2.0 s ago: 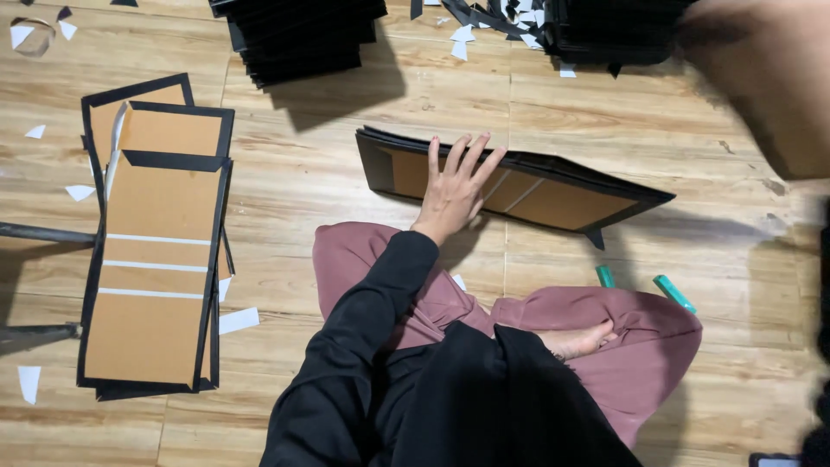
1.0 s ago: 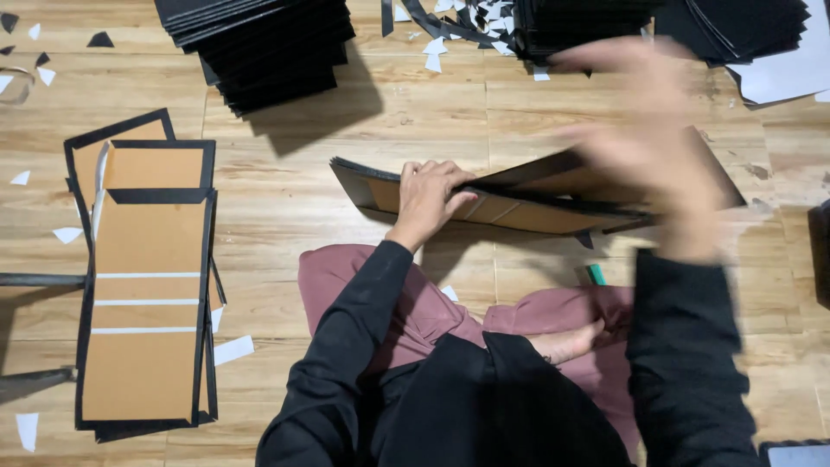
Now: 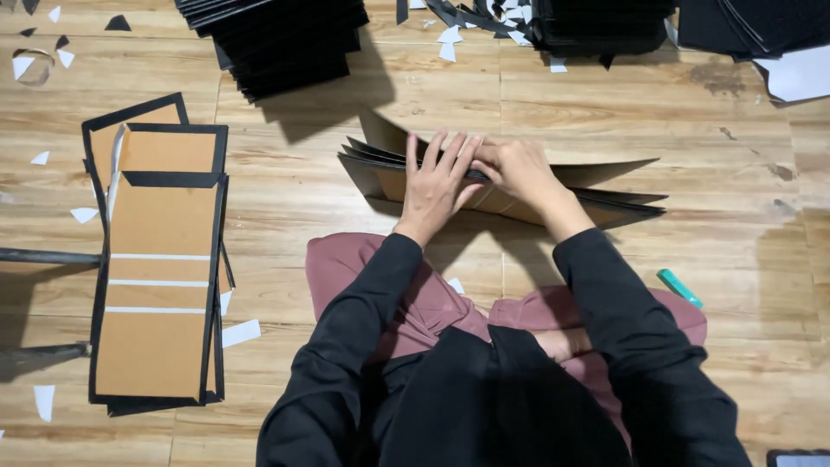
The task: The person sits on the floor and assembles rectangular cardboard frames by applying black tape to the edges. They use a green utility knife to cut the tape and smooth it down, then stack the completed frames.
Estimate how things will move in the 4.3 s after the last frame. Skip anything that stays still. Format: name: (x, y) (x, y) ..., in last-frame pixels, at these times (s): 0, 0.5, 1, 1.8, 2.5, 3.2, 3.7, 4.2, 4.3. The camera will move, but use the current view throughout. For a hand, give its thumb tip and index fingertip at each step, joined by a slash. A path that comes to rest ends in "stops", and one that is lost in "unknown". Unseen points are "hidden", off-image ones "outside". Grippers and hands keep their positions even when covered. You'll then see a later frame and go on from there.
bundle of black-edged cardboard covers: (499, 192) (497, 187) (499, 184) (501, 173) (503, 183) (486, 194) (497, 167) outside outside
left hand: (483, 184)/(480, 142) (483, 174)/(479, 133) (475, 200)/(496, 159) (472, 211)/(493, 175) (472, 209)/(495, 168) (388, 178)/(317, 126) (353, 174)/(338, 160) outside/(214, 48) outside/(204, 41)
right hand: (476, 165)/(474, 158) (623, 197)/(616, 179) (622, 178)/(615, 173) (627, 161)/(622, 154) (629, 178)/(621, 168) (578, 225)/(607, 202) (606, 216)/(625, 203) outside outside

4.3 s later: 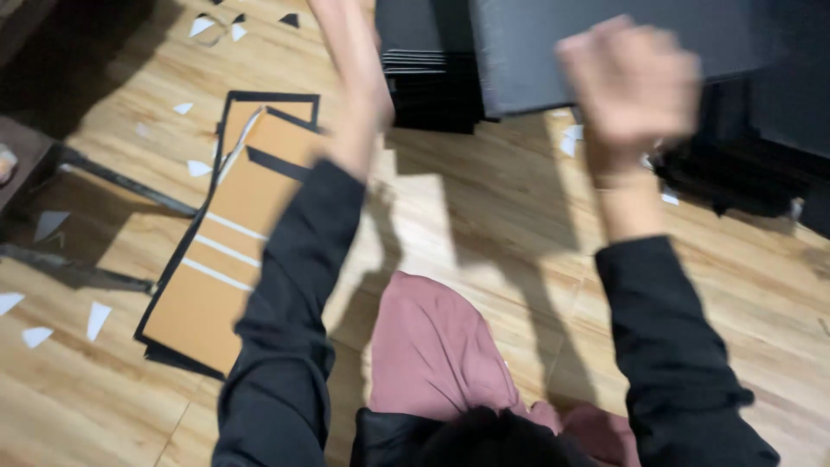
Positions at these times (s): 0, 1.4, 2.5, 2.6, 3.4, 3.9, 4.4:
bundle of black-edged cardboard covers: (571, 39) hidden hidden hidden (441, 35) stops
black-edged cardboard cover with white strips: (223, 249) (223, 249) (267, 237) (260, 232) (590, 268) (518, 271) (511, 269)
left hand: (407, 44)/(380, 82) (227, 114)/(221, 121) (242, 264)/(214, 228) (259, 264)/(244, 217) (601, 265)/(662, 216) (573, 297)/(593, 252) (575, 297)/(590, 246)
right hand: (593, 49)/(603, 46) (522, 314)/(527, 287) (519, 349)/(519, 330) (523, 342)/(526, 323) (674, 345)/(687, 329) (592, 350)/(610, 337) (609, 332)/(650, 308)

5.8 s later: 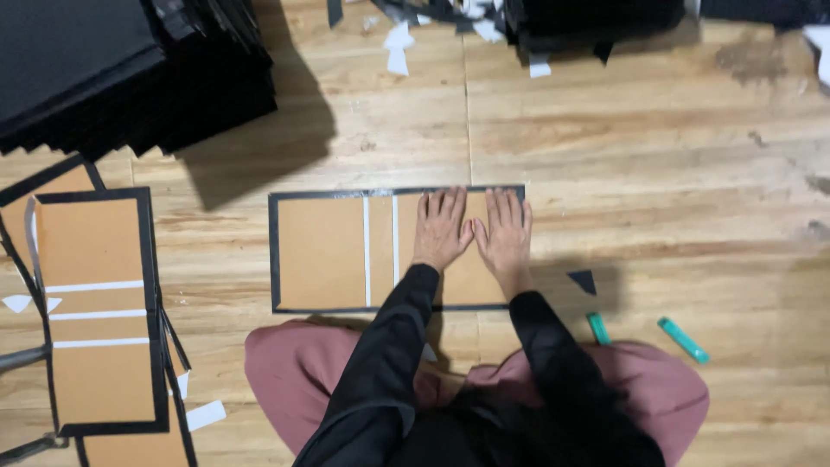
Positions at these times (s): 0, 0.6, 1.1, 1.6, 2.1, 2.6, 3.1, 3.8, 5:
green utility knife: (683, 340) (683, 340) (683, 340) (683, 340) (683, 340) (683, 340) (644, 282) (517, 191) (510, 189)
left hand: (470, 222)/(467, 188) (476, 220)/(478, 192) stops
right hand: (475, 221)/(488, 193) (478, 222)/(487, 193) (479, 221)/(487, 192) (482, 218)/(501, 190) (485, 213)/(501, 189) (548, 246)/(551, 212) (636, 281)/(644, 271) (510, 196)/(520, 186) (508, 197)/(514, 188)

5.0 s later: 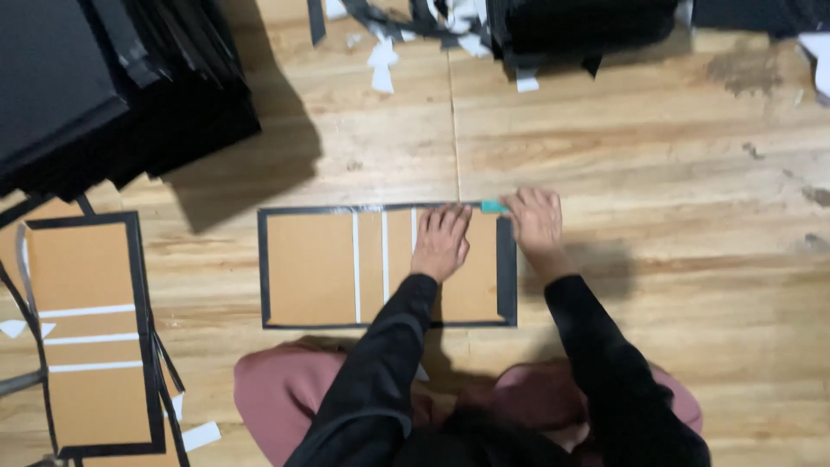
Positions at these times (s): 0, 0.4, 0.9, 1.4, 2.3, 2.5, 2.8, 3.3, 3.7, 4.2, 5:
green utility knife: (498, 206) (512, 195) (497, 219) (440, 186) (421, 192) (402, 198) (403, 204) (404, 185) (438, 167) (497, 213) (612, 286)
left hand: (463, 233)/(470, 207) (463, 233)/(470, 207) (463, 234)/(471, 207) (463, 233)/(466, 217) (462, 233)/(462, 224) (464, 241)/(459, 234) (460, 236)/(460, 224) (464, 235)/(462, 228) (463, 234)/(465, 219) (462, 232)/(471, 202) (414, 225)/(390, 198)
right hand: (496, 214)/(503, 204) (507, 203)/(511, 189) (498, 227)/(500, 211) (444, 198)/(443, 182) (428, 201)/(424, 187) (409, 205)/(407, 191) (414, 215)/(409, 204) (407, 198)/(406, 181) (435, 186)/(436, 168) (496, 222)/(500, 209) (589, 294)/(600, 297)

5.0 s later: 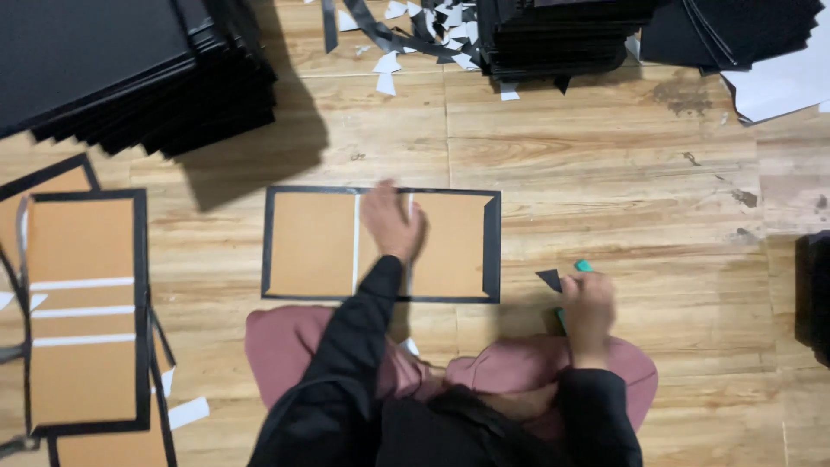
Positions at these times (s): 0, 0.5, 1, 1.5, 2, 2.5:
black-edged cardboard cover with white strips: (381, 244) (400, 241) (414, 231) (125, 110) (147, 188) hidden
green utility knife: (584, 270) (597, 284) (597, 284) (597, 284) (597, 284) hidden
left hand: (412, 206)/(393, 181) (291, 236)/(273, 236) (237, 237)/(227, 219) outside (56, 223)/(43, 220) outside
right hand: (564, 276)/(573, 278) (509, 261)/(512, 259) (526, 288)/(541, 272) (401, 194)/(449, 168) (368, 256)/(373, 215) (67, 62)/(66, 67)

